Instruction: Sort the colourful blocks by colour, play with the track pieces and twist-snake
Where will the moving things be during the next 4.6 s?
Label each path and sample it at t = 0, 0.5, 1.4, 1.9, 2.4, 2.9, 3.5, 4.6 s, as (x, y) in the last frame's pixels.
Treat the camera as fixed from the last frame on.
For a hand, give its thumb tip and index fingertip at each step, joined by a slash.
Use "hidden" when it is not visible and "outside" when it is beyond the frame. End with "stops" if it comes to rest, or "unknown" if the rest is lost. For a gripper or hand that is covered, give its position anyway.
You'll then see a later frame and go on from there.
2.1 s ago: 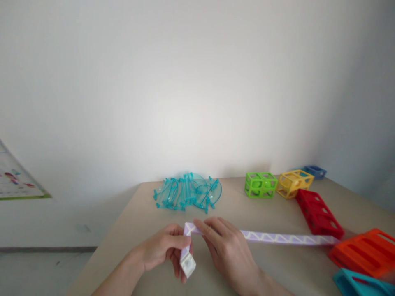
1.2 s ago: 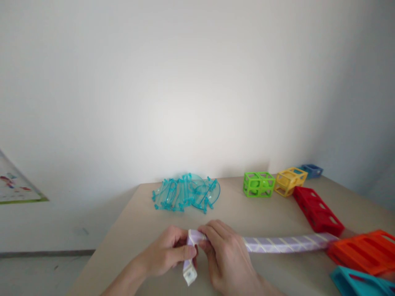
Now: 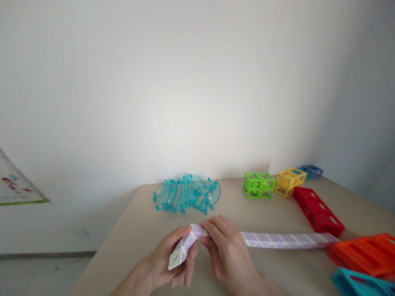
purple and white twist-snake: (254, 239) (246, 236) (252, 239) (252, 239) (253, 238) (253, 239) (254, 234) (253, 239)
left hand: (191, 226)/(195, 259) (185, 226)/(184, 261) (186, 231)/(188, 232) (179, 219)/(182, 230) (176, 212)/(180, 225) (176, 211)/(181, 226) (192, 227)/(184, 234) (187, 233)/(176, 244)
right hand: (208, 236)/(200, 236) (203, 242)/(195, 236) (212, 240)/(199, 235) (209, 236)/(200, 231) (209, 236)/(199, 230) (209, 236)/(201, 232) (210, 230)/(203, 227) (200, 237)/(196, 237)

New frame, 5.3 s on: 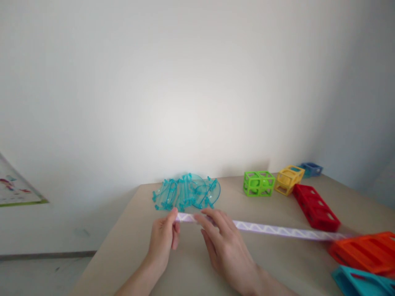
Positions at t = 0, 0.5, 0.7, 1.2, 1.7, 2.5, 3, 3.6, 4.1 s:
purple and white twist-snake: (250, 227) (202, 182) (193, 173) (191, 181) (191, 184) (203, 179) stops
left hand: (176, 209)/(178, 233) (143, 194)/(143, 208) (139, 193)/(140, 207) (142, 195)/(143, 198) (148, 192)/(147, 193) (175, 181)/(175, 172) (165, 174)/(165, 173) (190, 200)/(190, 199) (188, 223)/(186, 231)
right hand: (208, 231)/(195, 220) (208, 255)/(189, 245) (207, 256)/(188, 247) (204, 256)/(188, 249) (205, 249)/(191, 245) (204, 242)/(193, 238) (202, 241)/(194, 240) (205, 239)/(196, 238) (242, 240)/(231, 235)

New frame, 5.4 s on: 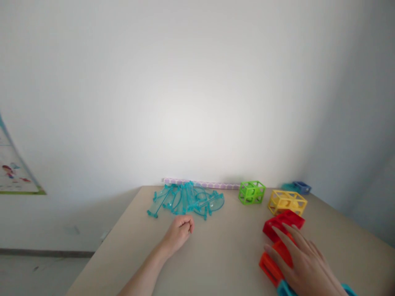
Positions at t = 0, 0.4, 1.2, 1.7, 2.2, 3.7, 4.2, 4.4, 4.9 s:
long orange magnetic block: (276, 261) (260, 260) (246, 263) (239, 257) (221, 242) (223, 246) (235, 262) (238, 267) (235, 260)
long turquoise magnetic block: (289, 290) (285, 286) (270, 276) (262, 263) (237, 258) (223, 268) (233, 278) (237, 280) (245, 278)
long red magnetic block: (284, 224) (283, 225) (262, 232) (241, 227) (243, 227) (244, 243) (231, 240) (228, 242) (220, 240)
yellow magnetic block: (287, 203) (287, 203) (287, 203) (262, 220) (265, 220) (240, 217) (225, 215) (222, 216) (218, 218)
left hand: (190, 227)/(190, 232) (191, 226)/(191, 232) outside/(252, 271) outside/(248, 262) (199, 259)/(223, 258) (202, 235)/(212, 230) (209, 232)/(210, 213) (212, 234)/(210, 213) (217, 250)/(211, 223)
right hand: (271, 248)/(269, 232) (261, 240)/(257, 232) (279, 206)/(284, 199) (267, 210)/(261, 206) (271, 209)/(265, 208) (248, 229)/(246, 205) (236, 225)/(231, 205) (235, 230)/(229, 205) (264, 268)/(259, 258)

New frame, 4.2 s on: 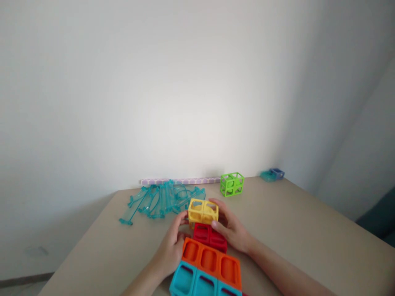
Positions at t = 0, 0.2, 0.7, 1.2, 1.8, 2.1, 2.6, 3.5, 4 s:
long turquoise magnetic block: (204, 285) (207, 288) (213, 287) stops
long red magnetic block: (210, 238) (206, 240) (198, 240) (197, 237) stops
small red magnetic cube: (245, 294) (245, 294) (245, 294) (261, 284) (221, 234) stops
yellow magnetic block: (203, 212) (201, 213) (195, 216) (195, 215) (194, 215) (193, 215) (187, 217) stops
green magnetic block: (231, 184) (231, 184) (231, 184) (231, 184) (231, 184) (231, 184) (225, 184) (225, 185) (220, 211)
left hand: (187, 232)/(189, 212) (190, 235)/(189, 211) (193, 252)/(188, 224) (190, 249)/(186, 217) (191, 248)/(188, 217) (191, 249)/(188, 218) (191, 249)/(189, 220) (192, 248)/(189, 221) (191, 249)/(186, 218)
right hand: (213, 222)/(209, 201) (212, 227)/(207, 201) (239, 263)/(237, 251) (249, 277)/(260, 274) (219, 217)/(218, 224) (234, 195)/(237, 190) (232, 184)/(233, 182) (225, 192)/(229, 181) (228, 223)/(221, 206)

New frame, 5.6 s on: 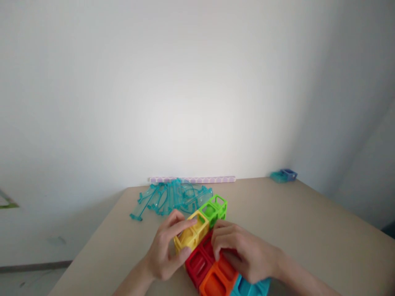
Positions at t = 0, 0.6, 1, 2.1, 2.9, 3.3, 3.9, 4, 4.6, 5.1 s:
long orange magnetic block: (220, 279) (233, 278) (233, 279) (239, 280) (229, 279) (216, 288) (212, 272) stops
long turquoise magnetic block: (252, 287) (258, 283) (265, 286) (266, 288) (256, 287) (239, 290) (221, 290) stops
long red magnetic block: (201, 260) (209, 273) (211, 270) (216, 268) (211, 261) (199, 271) (202, 246) stops
small red magnetic cube: hidden (214, 237) (209, 238) (216, 234) hidden hidden (225, 244) stops
yellow magnetic block: (192, 233) (189, 258) (186, 264) (170, 271) (169, 268) (170, 258) (180, 230) (180, 229) (180, 226) (184, 222)
green magnetic block: (213, 211) (206, 217) (196, 219) (190, 230) (196, 231) (200, 230) (207, 220) stops
left hand: (188, 243)/(196, 220) (189, 245)/(199, 227) (190, 241)/(188, 236) (175, 246)/(179, 242) (179, 235)/(189, 219) (182, 219)/(190, 220) (173, 214)/(177, 209) (172, 209)/(176, 210) (185, 229)/(185, 213) (187, 231)/(196, 217)
right hand: (232, 259)/(221, 268) (231, 268)/(220, 277) (236, 279)/(223, 279) (242, 264)/(228, 269) (235, 265)/(223, 263) (212, 276)/(209, 272) (222, 225)/(219, 215) (221, 223)/(219, 201) (218, 231)/(214, 214) (216, 230)/(214, 217)

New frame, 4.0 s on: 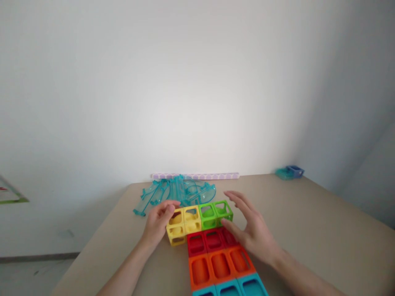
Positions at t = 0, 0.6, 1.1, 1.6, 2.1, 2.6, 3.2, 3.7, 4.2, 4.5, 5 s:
yellow magnetic block: (183, 224) (183, 222) (187, 218) (192, 214) (191, 215) (192, 216) (182, 218) (182, 218) (182, 218) (184, 221) (184, 221)
small green magnetic cube: hidden (224, 212) (223, 213) (224, 213) (223, 214) (224, 213) (223, 256) (141, 204) (159, 221) stops
left hand: (174, 205)/(179, 206) (188, 225)/(188, 209) (190, 227)/(199, 213) (195, 225)/(208, 216) (195, 222)/(204, 218) (195, 223)/(204, 218) (206, 251)/(206, 222) (146, 206)/(139, 199) (162, 219)/(162, 209) (163, 223)/(170, 206) (171, 224)/(173, 208)
right hand: (224, 219)/(222, 197) (222, 227)/(218, 210) (220, 226)/(218, 213) (221, 225)/(218, 213) (221, 232)/(221, 216) (226, 229)/(225, 216) (221, 262)/(216, 227) (230, 212)/(223, 196) (226, 208)/(221, 202) (218, 218)/(212, 212) (216, 216)/(207, 214)

